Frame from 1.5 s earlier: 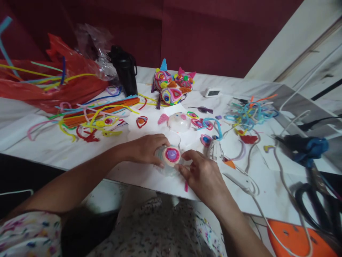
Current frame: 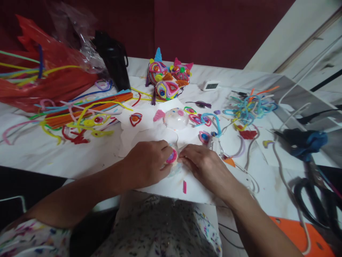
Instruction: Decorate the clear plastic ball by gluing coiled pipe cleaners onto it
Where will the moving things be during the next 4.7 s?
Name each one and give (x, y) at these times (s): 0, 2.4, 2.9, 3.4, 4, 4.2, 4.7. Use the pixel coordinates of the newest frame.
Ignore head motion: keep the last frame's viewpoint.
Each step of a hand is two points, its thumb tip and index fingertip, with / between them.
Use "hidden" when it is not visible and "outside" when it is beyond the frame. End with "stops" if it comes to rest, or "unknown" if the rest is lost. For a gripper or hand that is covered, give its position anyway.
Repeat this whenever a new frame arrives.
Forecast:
clear plastic ball with purple, pink and cream coil: (172, 160) hidden (186, 145) stops
white hot glue gun: (215, 148) (215, 148) (215, 148) (215, 148) (221, 151) (234, 133) (234, 123)

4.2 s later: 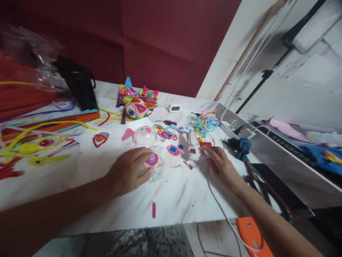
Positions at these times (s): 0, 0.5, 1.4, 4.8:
white hot glue gun: (196, 147) (194, 139) (200, 144) (200, 144)
right hand: (208, 159)/(201, 145) (191, 155)/(181, 148) (170, 166)/(166, 162) unknown

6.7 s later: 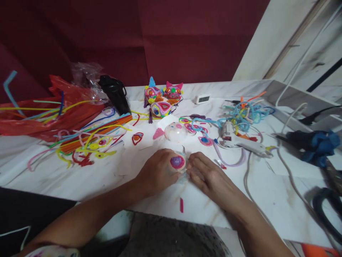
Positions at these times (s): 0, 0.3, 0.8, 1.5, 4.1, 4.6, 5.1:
white hot glue gun: (237, 140) (237, 140) (237, 140) (237, 140) hidden (247, 132) (308, 114)
left hand: (177, 171)/(179, 159) (177, 168)/(178, 160) (175, 163)/(174, 162) (175, 164)/(176, 162) (173, 159)/(187, 159) (173, 162)/(185, 147) (174, 163)/(184, 144)

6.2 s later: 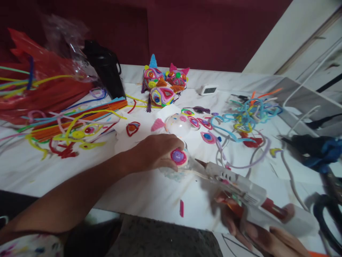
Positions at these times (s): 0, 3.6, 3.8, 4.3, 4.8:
white hot glue gun: hidden hidden hidden (231, 186) (244, 187)

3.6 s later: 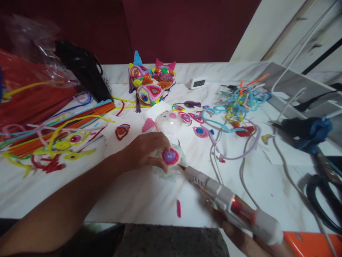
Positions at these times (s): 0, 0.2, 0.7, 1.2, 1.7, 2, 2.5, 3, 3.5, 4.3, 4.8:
white hot glue gun: hidden hidden (224, 181) (236, 182) (216, 153) (219, 143) stops
left hand: (172, 168)/(165, 154) (171, 168)/(166, 153) (173, 168)/(166, 153) (172, 168)/(166, 153) (174, 165)/(167, 155) (172, 165)/(168, 154) (171, 164)/(168, 154) (171, 164)/(173, 160) (167, 159)/(175, 167) (173, 185)/(162, 152) (161, 180)/(166, 153)

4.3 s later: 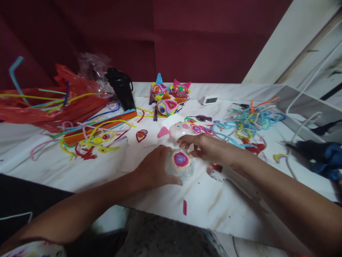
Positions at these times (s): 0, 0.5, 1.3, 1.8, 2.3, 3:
left hand: (181, 186)/(174, 156) (171, 179)/(178, 157) (179, 165)/(182, 163) (178, 164)/(180, 165) (176, 166)/(177, 166) (176, 165)/(180, 164)
right hand: (191, 152)/(177, 149) (190, 163)/(182, 159) (188, 162)/(184, 168) (188, 160)/(185, 169) unknown

